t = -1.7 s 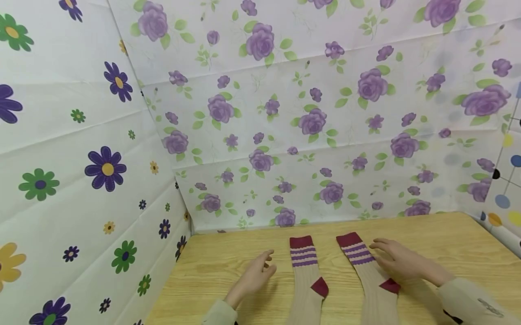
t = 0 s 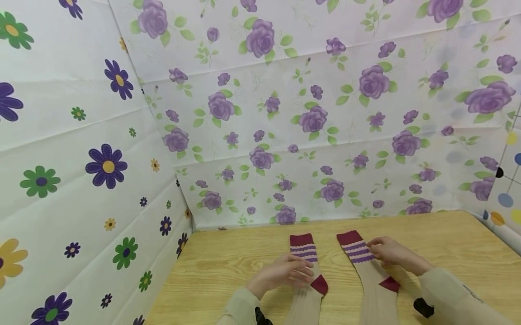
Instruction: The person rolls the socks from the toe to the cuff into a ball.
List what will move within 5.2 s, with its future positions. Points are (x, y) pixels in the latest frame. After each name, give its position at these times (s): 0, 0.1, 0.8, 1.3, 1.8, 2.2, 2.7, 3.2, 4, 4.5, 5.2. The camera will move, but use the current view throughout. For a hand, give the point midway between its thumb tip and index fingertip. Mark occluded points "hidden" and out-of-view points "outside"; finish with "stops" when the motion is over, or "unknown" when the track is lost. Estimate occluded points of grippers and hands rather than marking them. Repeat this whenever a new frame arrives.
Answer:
beige sock with purple stripes and maroon cuff: (372, 280) (372, 280) (372, 280) (371, 279) (368, 278) (362, 273) (354, 272) (348, 269) (335, 267) (327, 270) (317, 275)
left hand: (305, 262) (308, 262) (325, 267) (341, 271) (345, 272) (349, 275) (347, 281) (341, 290) (324, 295) (315, 297) (301, 306)
right hand: (364, 244) (363, 244) (365, 249) (357, 248) (350, 245) (348, 235) (346, 229) (344, 224) (335, 225) (329, 228) (320, 230)

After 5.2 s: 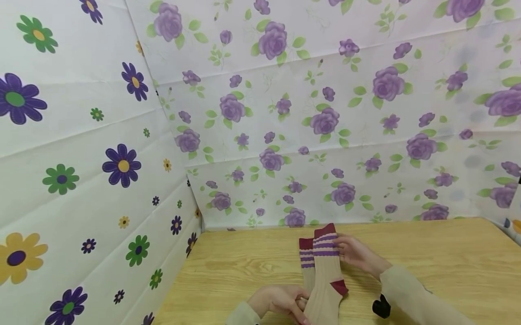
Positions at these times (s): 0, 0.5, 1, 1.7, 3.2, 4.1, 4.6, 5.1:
beige sock with purple stripes and maroon cuff: (327, 279) (321, 280) (317, 279) (316, 280) stops
left hand: (310, 310) (304, 314) (299, 315) (298, 313) (288, 289) (291, 285) (292, 290) (293, 292)
right hand: (331, 234) (321, 235) (314, 235) (314, 237) (314, 252) (311, 258) (313, 269) (310, 282)

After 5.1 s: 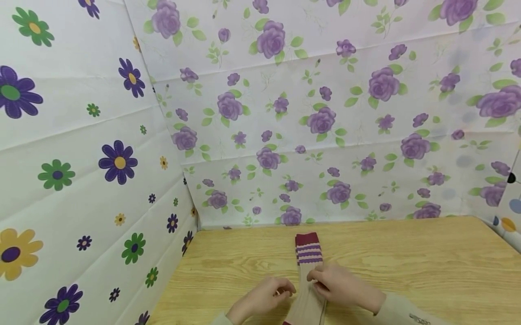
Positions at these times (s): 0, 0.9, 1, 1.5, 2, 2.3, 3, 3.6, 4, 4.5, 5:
left hand: (289, 289) (291, 297) (291, 299) (294, 306) (296, 316) (297, 316) outside outside (301, 323) stops
right hand: (306, 279) (301, 297) (300, 300) (296, 315) outside outside outside outside outside outside outside

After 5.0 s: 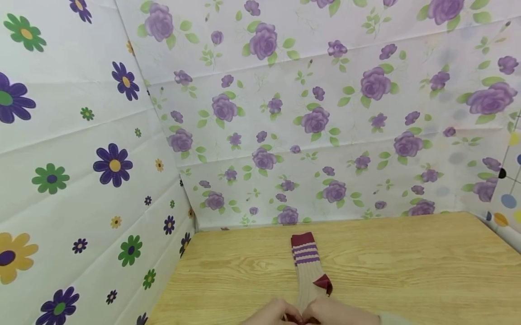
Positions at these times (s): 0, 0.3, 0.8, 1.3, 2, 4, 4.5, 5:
left hand: (299, 320) (299, 319) outside outside (302, 316) (298, 312) (301, 305) (304, 311)
right hand: outside (299, 323) (301, 321) outside (296, 319) (305, 319) (304, 309) (307, 300)

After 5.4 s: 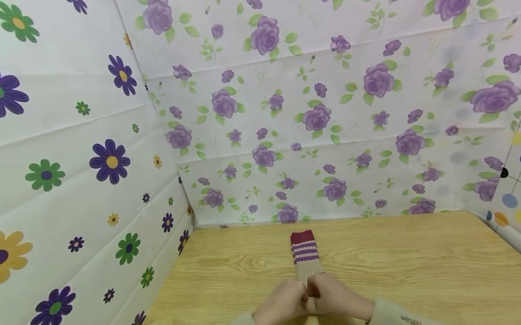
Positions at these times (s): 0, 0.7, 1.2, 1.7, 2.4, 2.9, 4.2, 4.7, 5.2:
beige sock with purple stripes and maroon cuff: (296, 262) (296, 261) (295, 262) (295, 261) (294, 261) (295, 261) (294, 257) (293, 250) (293, 249)
left hand: (300, 304) (300, 296) (300, 293) (298, 290) (299, 291) (302, 291) (301, 282) (303, 278) (300, 275)

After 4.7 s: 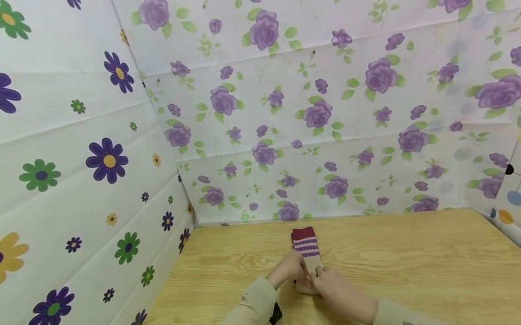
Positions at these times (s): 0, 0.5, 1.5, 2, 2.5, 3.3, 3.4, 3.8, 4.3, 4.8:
left hand: (304, 277) (301, 274) (307, 279) (307, 280) (312, 286) (307, 282) (306, 281) (308, 282) (312, 277) (312, 282)
right hand: (311, 281) (312, 278) (314, 275) (319, 272) (320, 282) (318, 282) (319, 284) (321, 283) (322, 281) (325, 281)

